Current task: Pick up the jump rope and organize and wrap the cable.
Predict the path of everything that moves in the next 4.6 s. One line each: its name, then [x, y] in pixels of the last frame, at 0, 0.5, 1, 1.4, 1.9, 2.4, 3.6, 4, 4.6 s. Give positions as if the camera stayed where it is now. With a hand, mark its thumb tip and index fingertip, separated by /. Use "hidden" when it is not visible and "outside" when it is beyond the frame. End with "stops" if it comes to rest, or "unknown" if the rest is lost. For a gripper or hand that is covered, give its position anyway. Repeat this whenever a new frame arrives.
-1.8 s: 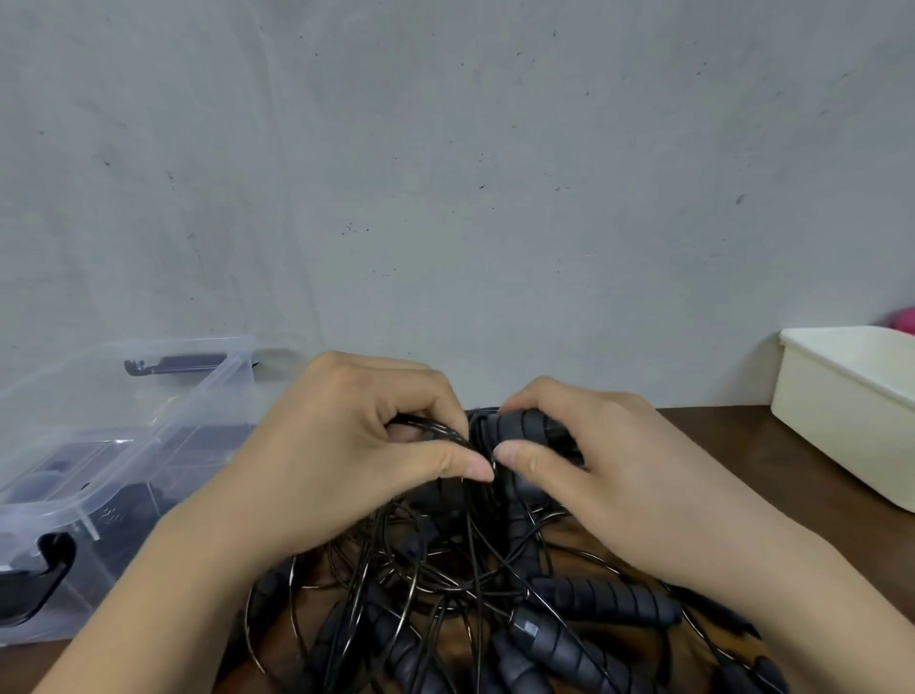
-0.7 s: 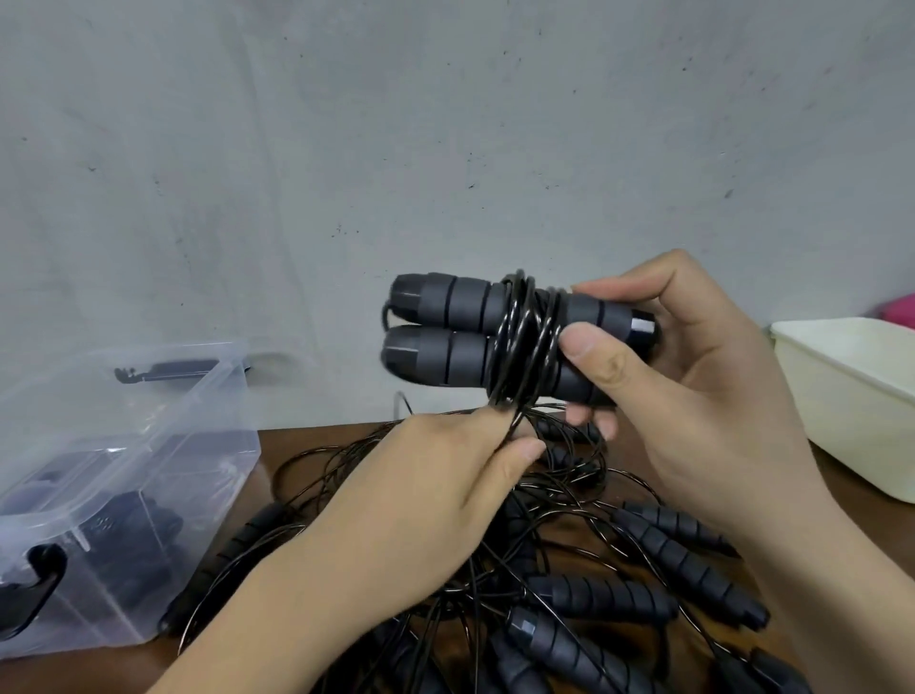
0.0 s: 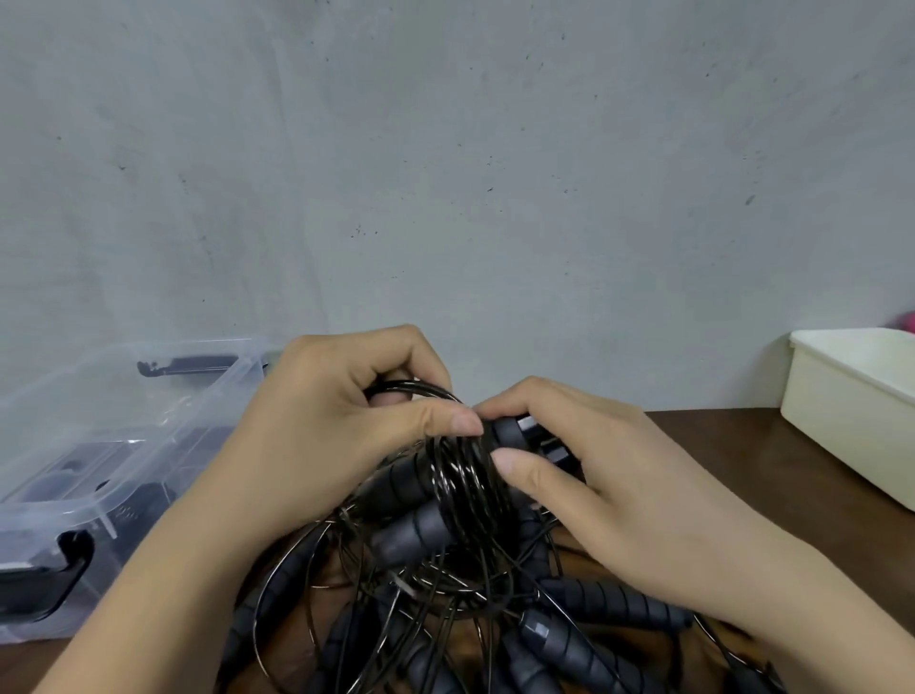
black jump rope with foam handles: [466, 486] [499, 435] [519, 360] [480, 499] [485, 511] [523, 353] [479, 460] [508, 360] [600, 309]
left hand: [492, 426]/[448, 411] [451, 428]/[446, 469] [556, 460]/[511, 480] [485, 457]/[459, 453] unknown
right hand: [505, 450]/[477, 423] [609, 418]/[561, 366] [565, 374]/[567, 339] [528, 473]/[508, 445] [573, 474]/[546, 420] [576, 370]/[597, 338] [541, 424]/[522, 401] [575, 354]/[569, 339] [654, 307]/[677, 290]

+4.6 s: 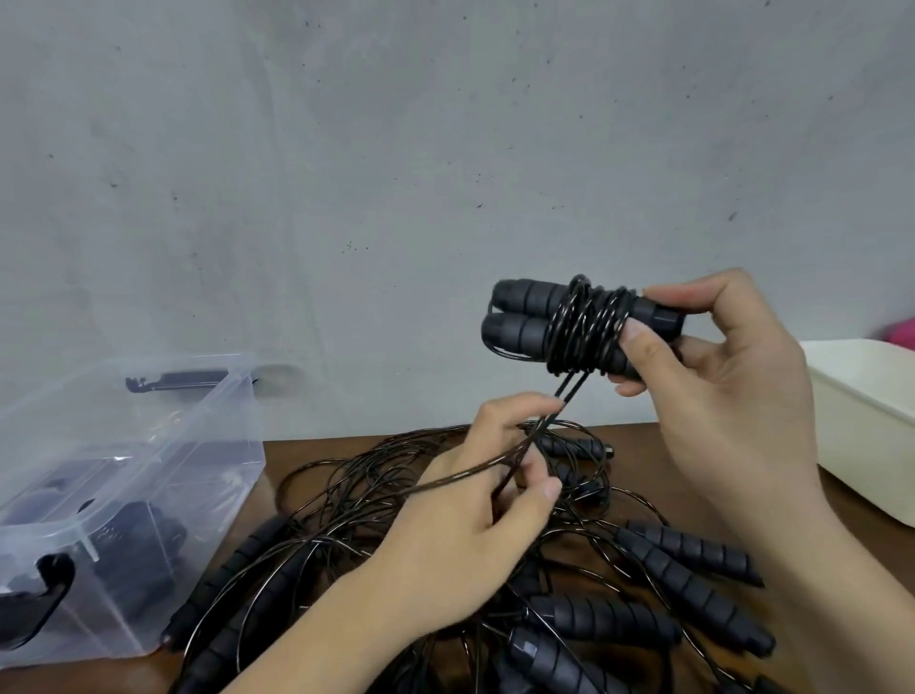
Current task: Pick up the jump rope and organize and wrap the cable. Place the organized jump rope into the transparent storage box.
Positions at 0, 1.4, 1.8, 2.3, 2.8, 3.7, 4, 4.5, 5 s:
black jump rope with foam handles: [583, 328] [510, 501] [512, 375] [466, 367] [181, 330] [128, 467] [136, 489] [146, 499] [121, 483]
left hand: [552, 487]/[568, 410] [431, 370]/[478, 455] [363, 347]/[462, 338] [425, 363]/[456, 351] [162, 284]/[172, 287] [172, 461]/[167, 437] [173, 489]/[183, 473] [193, 474]/[168, 490] [167, 416]/[173, 415]
right hand: [636, 326]/[658, 309] [578, 456]/[549, 416] [590, 371]/[578, 346] [514, 388]/[545, 377] [250, 388]/[275, 344] [149, 419]/[139, 422] [150, 416]/[134, 430] [157, 417]/[142, 435] [153, 395]/[150, 389]

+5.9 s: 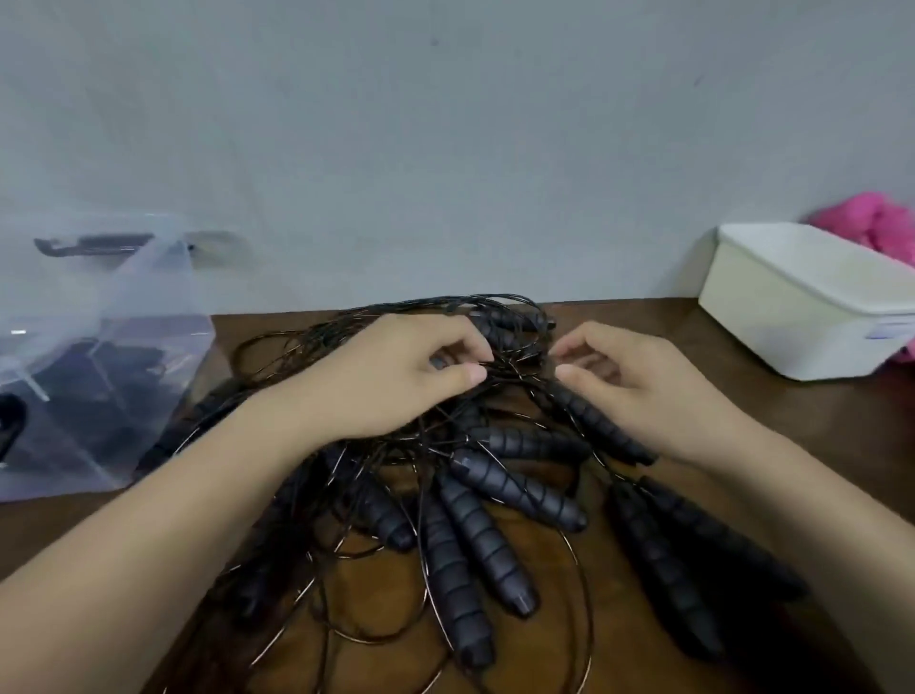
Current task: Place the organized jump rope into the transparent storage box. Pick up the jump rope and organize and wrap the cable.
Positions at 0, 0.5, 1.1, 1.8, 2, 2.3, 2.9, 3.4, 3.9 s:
black jump rope with foam handles: [686, 555] [686, 555] [686, 555] [680, 392] [616, 321] [536, 267] [507, 308] [623, 244] [512, 305]
left hand: [481, 371]/[493, 361] [557, 418]/[553, 420] [559, 421]/[556, 424] [550, 374]/[571, 302] [496, 305]/[499, 318] [432, 278]/[443, 314] [471, 318]/[464, 340] [463, 288]/[463, 327] [444, 280]/[445, 312]
right hand: [561, 371]/[554, 362] [608, 431]/[622, 371] [645, 491]/[682, 478] [643, 411]/[625, 353] [579, 334]/[554, 282] [495, 248]/[480, 230] [459, 283]/[468, 260] [585, 205]/[607, 189] [464, 270]/[471, 252]

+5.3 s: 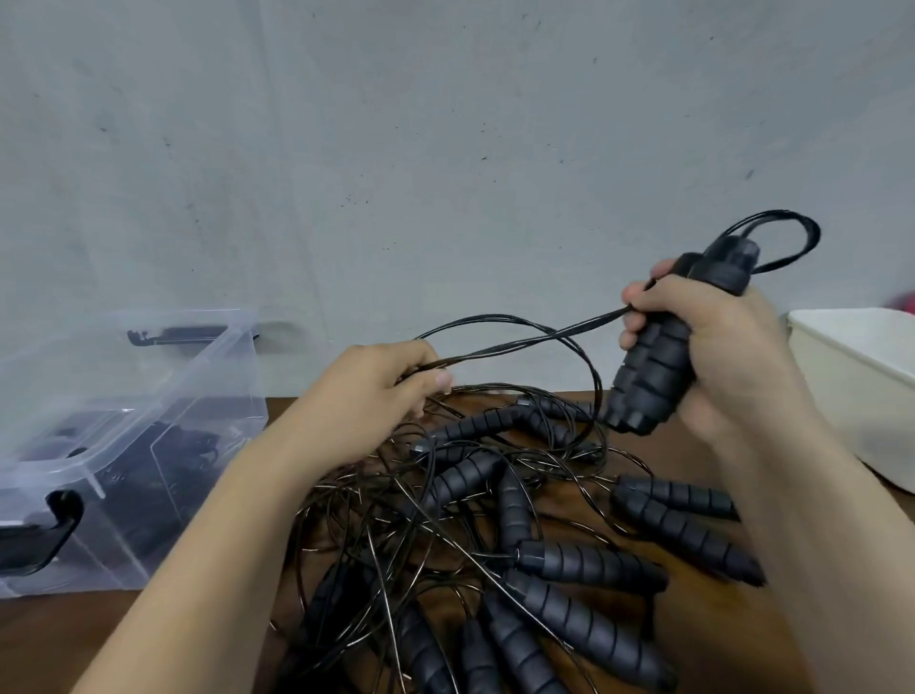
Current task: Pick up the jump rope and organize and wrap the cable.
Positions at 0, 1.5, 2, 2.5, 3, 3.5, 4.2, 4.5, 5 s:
black jump rope with foam handles: [675, 338] [566, 401] [588, 386] [571, 401] [659, 346] [553, 414] [569, 399] [608, 364] [594, 384]
left hand: [445, 371]/[443, 391] [467, 381]/[470, 404] [473, 387]/[471, 409] [491, 382]/[486, 400] [429, 356]/[439, 375] [484, 390]/[473, 422] [468, 372]/[477, 410] [472, 425]/[465, 438] [427, 304]/[455, 321]
right hand: [627, 296]/[655, 280] [509, 357]/[529, 344] [533, 360]/[550, 329] [505, 375]/[524, 346] [606, 306]/[629, 284] [485, 385]/[516, 363] [509, 363]/[529, 337] [558, 316]/[582, 298] [539, 350]/[549, 318]

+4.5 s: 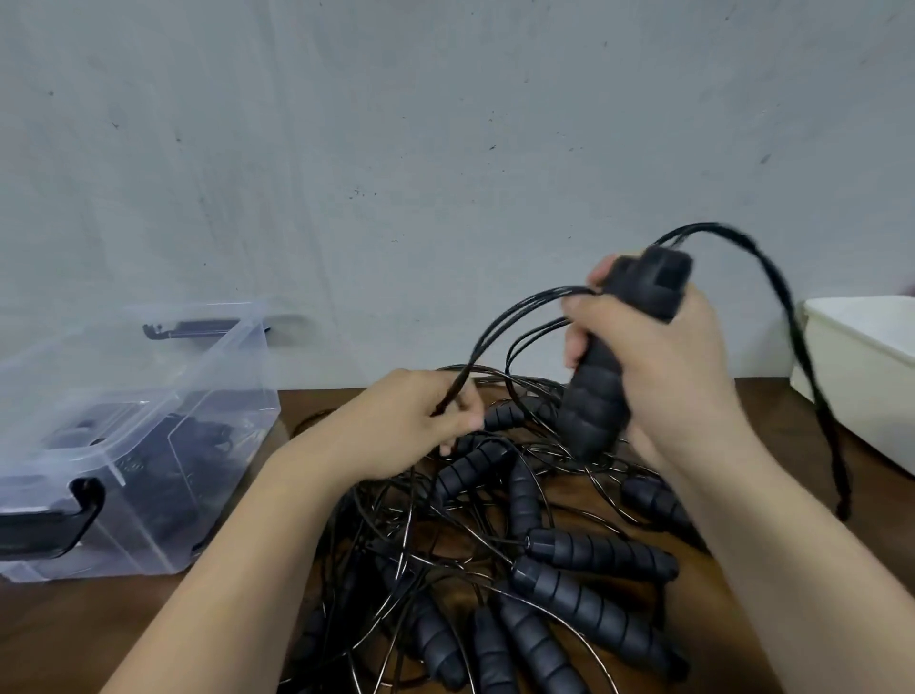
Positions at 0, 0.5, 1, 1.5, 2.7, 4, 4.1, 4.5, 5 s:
black jump rope with foam handles: [619, 352] [605, 372] [591, 404] [552, 486] [525, 355] [466, 366] [487, 334] [540, 304] [500, 373]
left hand: [482, 414]/[475, 427] [437, 292]/[465, 309] [434, 367]/[430, 264] [505, 365]/[521, 338] [384, 246]/[366, 321] unknown
right hand: [568, 303]/[593, 284] [550, 338]/[559, 306] [528, 382]/[531, 362] [478, 494]/[500, 462] [555, 322]/[502, 379] [485, 382]/[480, 355] [495, 350]/[495, 321] [534, 328]/[544, 302] [501, 404]/[505, 368]

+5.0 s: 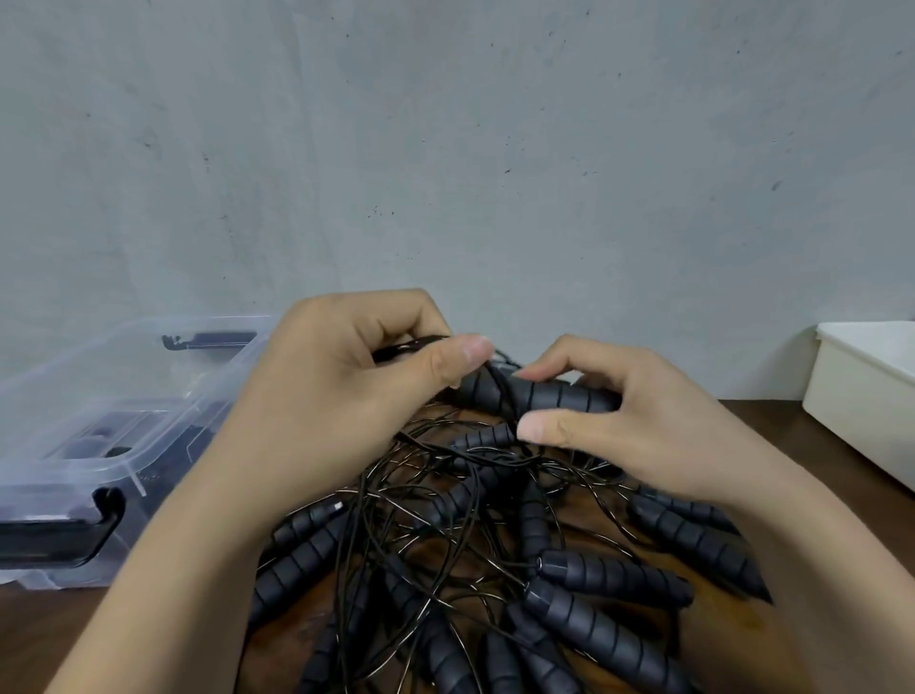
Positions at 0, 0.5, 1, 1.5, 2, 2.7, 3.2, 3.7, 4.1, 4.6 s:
black jump rope with foam handles: [522, 396] [532, 447] [547, 351] [540, 365] [535, 473] [573, 294] [540, 360] [544, 434] [583, 283] [572, 302]
left hand: [484, 345]/[450, 384] [482, 386]/[467, 412] [555, 407]/[541, 437] [533, 399]/[509, 417] [524, 424]/[481, 415] [535, 366]/[524, 403] [522, 361]/[494, 388] [492, 356]/[481, 409] [515, 339]/[529, 390] [516, 362]/[479, 401]
right hand: [520, 426]/[524, 390] [582, 518]/[557, 437] [541, 372]/[580, 364] [534, 381]/[569, 373] [576, 472]/[572, 455] [596, 311]/[612, 302] [544, 377]/[561, 372] [596, 395]/[561, 415] [654, 278]/[621, 306] [587, 322]/[598, 304]

